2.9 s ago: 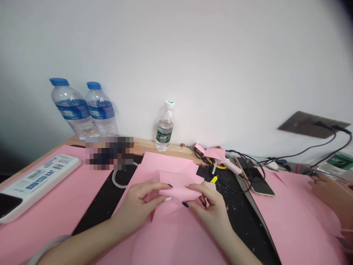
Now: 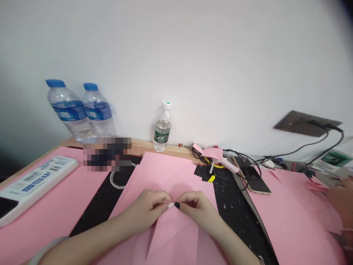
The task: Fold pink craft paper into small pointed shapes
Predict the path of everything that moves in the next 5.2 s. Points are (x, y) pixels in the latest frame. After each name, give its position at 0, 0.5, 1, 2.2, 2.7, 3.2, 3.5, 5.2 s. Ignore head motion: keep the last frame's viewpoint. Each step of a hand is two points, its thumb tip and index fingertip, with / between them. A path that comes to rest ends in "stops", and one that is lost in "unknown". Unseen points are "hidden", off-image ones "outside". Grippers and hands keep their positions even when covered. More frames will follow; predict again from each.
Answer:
small creased pink paper: (174, 231) (166, 219) (168, 207) (178, 190) (174, 185) stops
left hand: (171, 203)/(171, 214) (163, 190)/(159, 201) (160, 183)/(157, 193) (153, 176)/(155, 182) (150, 174)/(154, 178) (152, 181)/(157, 178) (152, 181)/(155, 177) unknown
right hand: (175, 203)/(173, 210) (185, 194)/(186, 203) (191, 185)/(188, 189) (195, 188)/(190, 184) (195, 189)/(193, 180) (190, 191)/(188, 181) (192, 192)/(187, 183) unknown

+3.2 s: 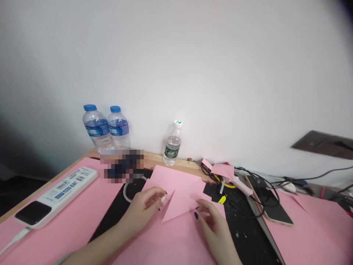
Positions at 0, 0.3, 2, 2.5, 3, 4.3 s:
small creased pink paper: (184, 202) (184, 202) (184, 202) (184, 202) (184, 202) (183, 224)

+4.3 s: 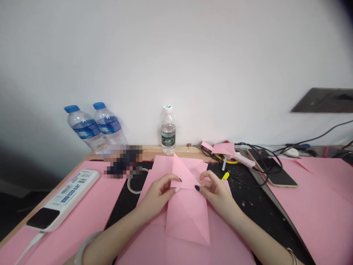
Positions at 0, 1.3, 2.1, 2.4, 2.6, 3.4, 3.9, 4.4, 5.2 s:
small creased pink paper: (186, 202) (194, 217) (203, 199) (195, 216) (194, 222) (185, 197) (188, 182) (187, 200) (187, 192)
left hand: (179, 189)/(181, 181) (182, 194)/(183, 197) (171, 178)/(174, 181) (182, 190)/(182, 197) (184, 195)/(187, 203) (172, 177)/(172, 182) (179, 186)/(183, 178) (177, 196)/(184, 191) (174, 190)/(178, 186)
right hand: (197, 185)/(201, 182) (195, 192)/(197, 197) (202, 180)/(203, 186) (193, 191)/(192, 196) (193, 197)/(189, 201) (202, 192)/(192, 176) (201, 182)/(204, 194) (203, 183)/(199, 181) (205, 184)/(202, 172)

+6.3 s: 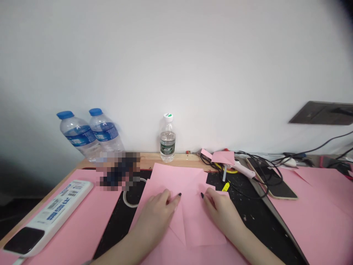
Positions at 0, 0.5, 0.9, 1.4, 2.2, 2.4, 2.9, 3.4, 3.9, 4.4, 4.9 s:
small creased pink paper: (185, 216) (184, 216) (184, 216) (181, 203) (169, 196) (168, 195) (169, 197) (168, 197) (168, 186) (197, 205) (189, 211)
small plain pink paper square: hidden hidden hidden hidden (199, 206) (200, 205) (210, 175) (198, 178) stops
left hand: (172, 205)/(179, 198) (170, 209)/(181, 196) (173, 207)/(181, 197) (176, 208)/(183, 195) (177, 207)/(182, 192) (176, 208)/(182, 193) (181, 215)/(183, 193) (170, 220)/(183, 191) (159, 197)/(169, 173) (174, 213)/(186, 194) (187, 215)/(193, 205)
right hand: (207, 196)/(210, 205) (211, 203)/(211, 212) (207, 199)/(217, 210) (207, 193)/(214, 203) (208, 199)/(217, 210) (209, 199)/(219, 209) (221, 180)/(224, 190) (210, 186)/(211, 196) (209, 186)/(210, 196) (202, 203)/(199, 201) (195, 215)/(195, 213)

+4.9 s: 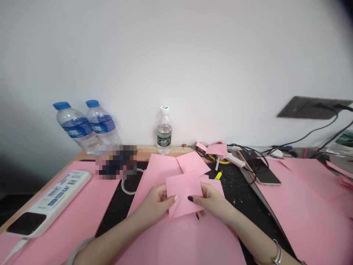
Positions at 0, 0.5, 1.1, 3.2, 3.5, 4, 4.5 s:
small creased pink paper: (184, 194) (184, 200) (184, 197) (168, 180) (171, 191) (181, 188) (182, 186)
small plain pink paper square: (192, 163) (192, 163) (192, 163) (188, 185) (188, 194) (189, 193) (184, 190)
left hand: (181, 196)/(187, 188) (182, 199)/(189, 190) (179, 195)/(186, 195) (167, 177)/(160, 158) (172, 183)/(164, 161) (178, 187)/(164, 164) (171, 190)/(173, 179)
right hand: (189, 197)/(189, 196) (187, 199)/(187, 201) (190, 191)/(188, 197) (192, 183)/(194, 174) (192, 184)/(191, 176) (196, 179)/(198, 180) (192, 189)/(192, 170)

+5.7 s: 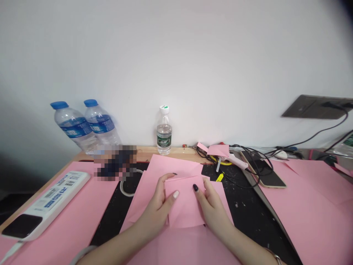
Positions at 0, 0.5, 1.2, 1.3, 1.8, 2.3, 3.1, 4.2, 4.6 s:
small creased pink paper: (184, 201) (182, 200) (221, 148) (220, 149) (217, 152) stops
small plain pink paper square: (186, 202) (183, 200) (222, 147) (220, 148) stops
large pink paper square with diagonal crease: (176, 166) (176, 166) (176, 166) (176, 166) (174, 197) (170, 182) (179, 184) (193, 184) (188, 199)
left hand: (176, 190)/(175, 176) (170, 186)/(168, 172) (156, 181)/(152, 162) (157, 183)/(152, 163) (152, 180)/(156, 161) (158, 173)/(159, 167) (166, 182)/(171, 177) (151, 167)/(155, 160) (165, 182)/(168, 170)
right hand: (194, 186)/(191, 181) (191, 191)/(189, 179) (223, 163)/(226, 159) (223, 162)/(224, 158) (209, 171)/(205, 174) (202, 179)/(212, 192) (206, 176)/(203, 169) (229, 167)/(228, 153) (219, 167)/(212, 161)

